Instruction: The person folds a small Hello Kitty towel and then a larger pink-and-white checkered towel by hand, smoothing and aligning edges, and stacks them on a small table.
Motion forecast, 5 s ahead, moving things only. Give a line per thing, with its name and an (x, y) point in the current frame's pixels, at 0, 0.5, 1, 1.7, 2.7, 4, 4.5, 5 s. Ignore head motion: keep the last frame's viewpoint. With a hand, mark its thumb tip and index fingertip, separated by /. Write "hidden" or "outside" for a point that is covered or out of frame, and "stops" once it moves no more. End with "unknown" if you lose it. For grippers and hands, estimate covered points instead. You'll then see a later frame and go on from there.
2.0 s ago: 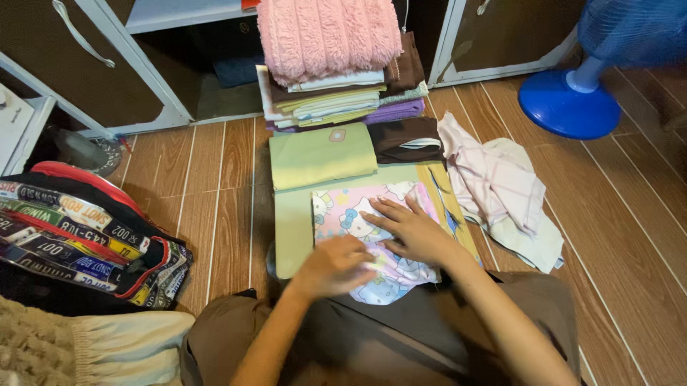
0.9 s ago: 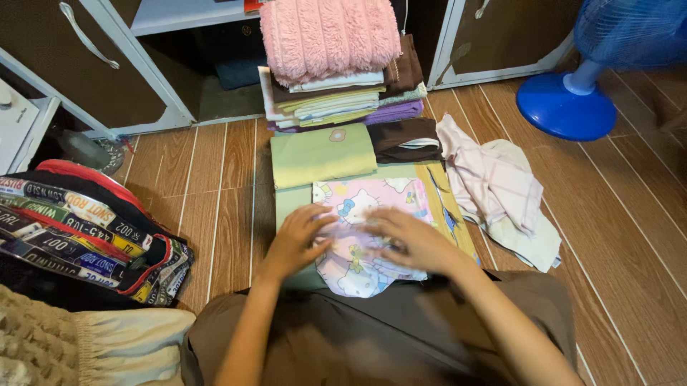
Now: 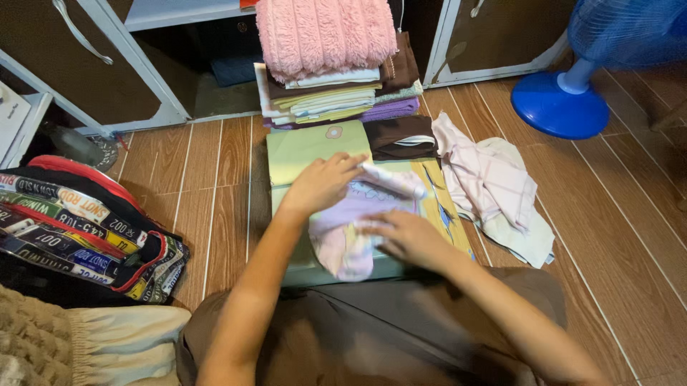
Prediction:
pink Hello Kitty towel: (363, 214) (366, 190) (366, 196) (369, 200) (367, 204) (368, 218) stops
left hand: (340, 188)/(358, 173) (341, 165)/(364, 154) (342, 174)/(363, 160) (345, 191)/(365, 175) (348, 226)/(361, 212) (351, 216)/(342, 188) (349, 216)/(339, 187) (353, 219)/(340, 190)
right hand: (379, 247)/(363, 231) (365, 188)/(372, 165) (363, 197)/(353, 187) (346, 234)/(334, 209) (405, 216)/(399, 194) (347, 216)/(349, 187) stops

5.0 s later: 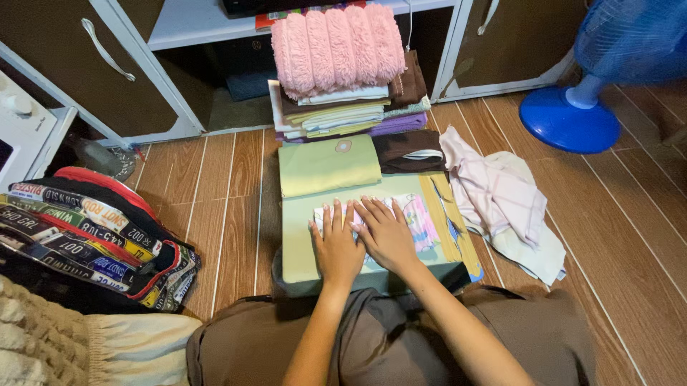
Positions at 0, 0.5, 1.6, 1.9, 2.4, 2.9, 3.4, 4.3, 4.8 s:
left hand: (361, 230)/(349, 201) (361, 228)/(347, 201) (332, 231)/(319, 207) (375, 214)/(364, 187) (351, 219)/(345, 196) (320, 211)/(304, 197) (388, 222)/(384, 192) (341, 224)/(338, 199) (339, 223)/(337, 199)
right hand: (355, 227)/(357, 202) (366, 224)/(364, 202) (398, 216)/(396, 197) (400, 215)/(397, 198) (401, 216)/(398, 199) (403, 216)/(399, 198) (402, 216)/(399, 199) (350, 226)/(348, 204) (355, 229)/(354, 203)

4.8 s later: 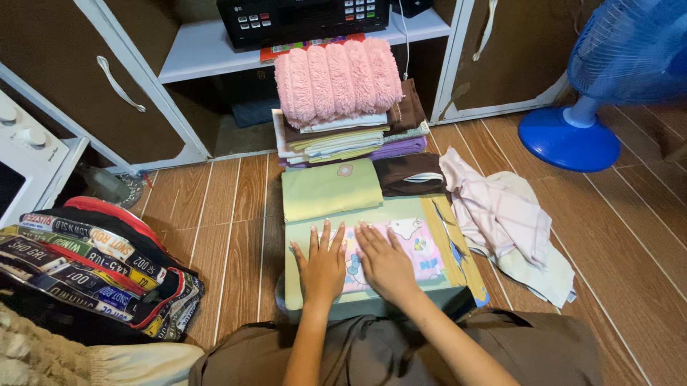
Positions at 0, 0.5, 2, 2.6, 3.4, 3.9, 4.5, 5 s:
left hand: (344, 247)/(341, 223) (344, 245)/(342, 223) (345, 246)/(345, 226) (345, 246)/(345, 226) (336, 247)/(327, 227) (399, 245)/(393, 216) (380, 250)/(370, 225) (356, 251)/(337, 226)
right hand: (360, 253)/(358, 227) (366, 249)/(363, 228) (374, 247)/(374, 224) (375, 249)/(374, 226) (407, 238)/(409, 218) (410, 237)/(411, 218) (410, 239)/(409, 221) (417, 235)/(414, 218)

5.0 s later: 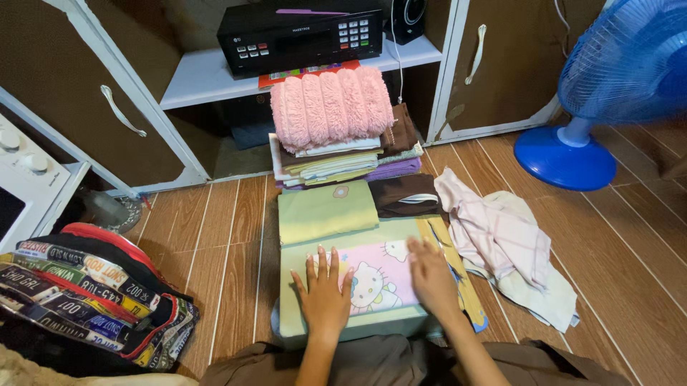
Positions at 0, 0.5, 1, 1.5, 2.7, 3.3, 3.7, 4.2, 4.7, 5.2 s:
pink Hello Kitty towel: (372, 278) (371, 276) (372, 277) (370, 276) (373, 277) (374, 281) (371, 281) (344, 229) (325, 196) (325, 199)
left hand: (352, 273)/(333, 248) (349, 276)/(332, 249) (349, 274)/(332, 250) (347, 273)/(334, 249) (330, 276)/(317, 272) (330, 279)/(315, 271) (323, 278)/(310, 261) (298, 233)/(297, 219) (288, 203)/(283, 185) (292, 202)/(289, 186)
right hand: (413, 256)/(409, 239) (353, 279)/(354, 251) (363, 274)/(366, 246) (386, 263)/(393, 239) (418, 261)/(433, 254) (411, 260)/(435, 242) (416, 274)/(421, 249) (398, 219)/(385, 202) (370, 184)/(358, 171) (367, 189)/(354, 179)

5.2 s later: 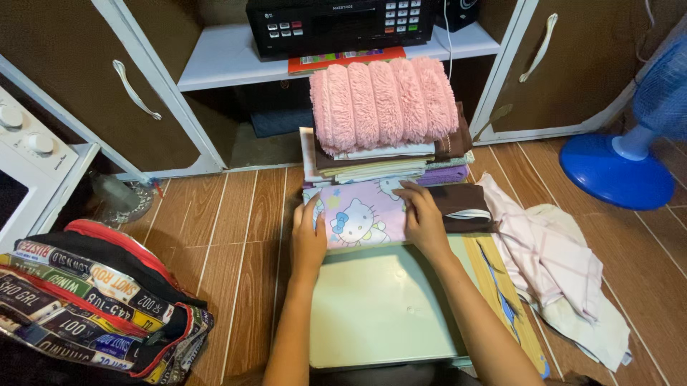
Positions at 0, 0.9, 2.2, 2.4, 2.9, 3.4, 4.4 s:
left hand: (322, 214)/(319, 195) (352, 217)/(346, 200) (335, 221)/(307, 203) (324, 220)/(299, 203) (369, 232)/(362, 206) (349, 228)/(332, 205) (439, 230)/(451, 206)
right hand: (411, 204)/(397, 192) (379, 211)/(380, 196) (388, 225)/(400, 197) (416, 219)/(429, 194) (371, 223)/(369, 201) (380, 227)/(389, 201) (474, 217)/(492, 198)

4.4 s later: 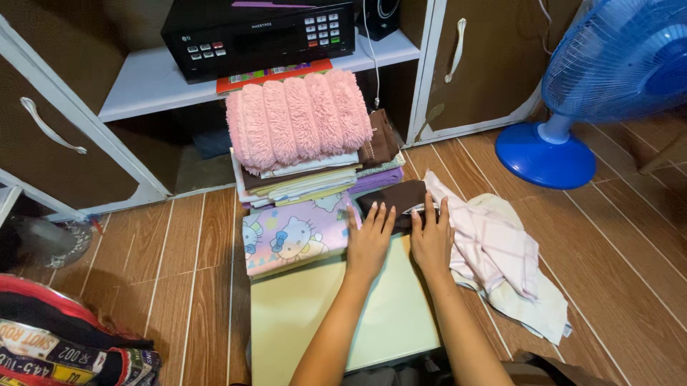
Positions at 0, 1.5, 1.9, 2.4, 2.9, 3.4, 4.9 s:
pink-and-white checkered towel: (486, 241) (486, 241) (479, 238) (475, 240) (476, 241) (478, 239) (492, 197)
left hand: (383, 231)/(390, 207) (379, 240)/(385, 228) (377, 242)/(387, 223) (374, 247)/(386, 226) (374, 248)/(384, 230) (374, 250)/(384, 235) (401, 233)/(388, 211)
right hand: (414, 215)/(429, 194) (415, 218)/(422, 206) (452, 247)/(475, 236) (459, 295)/(471, 271) (456, 282)/(467, 275) (484, 260)/(494, 265) (601, 151)/(609, 129)

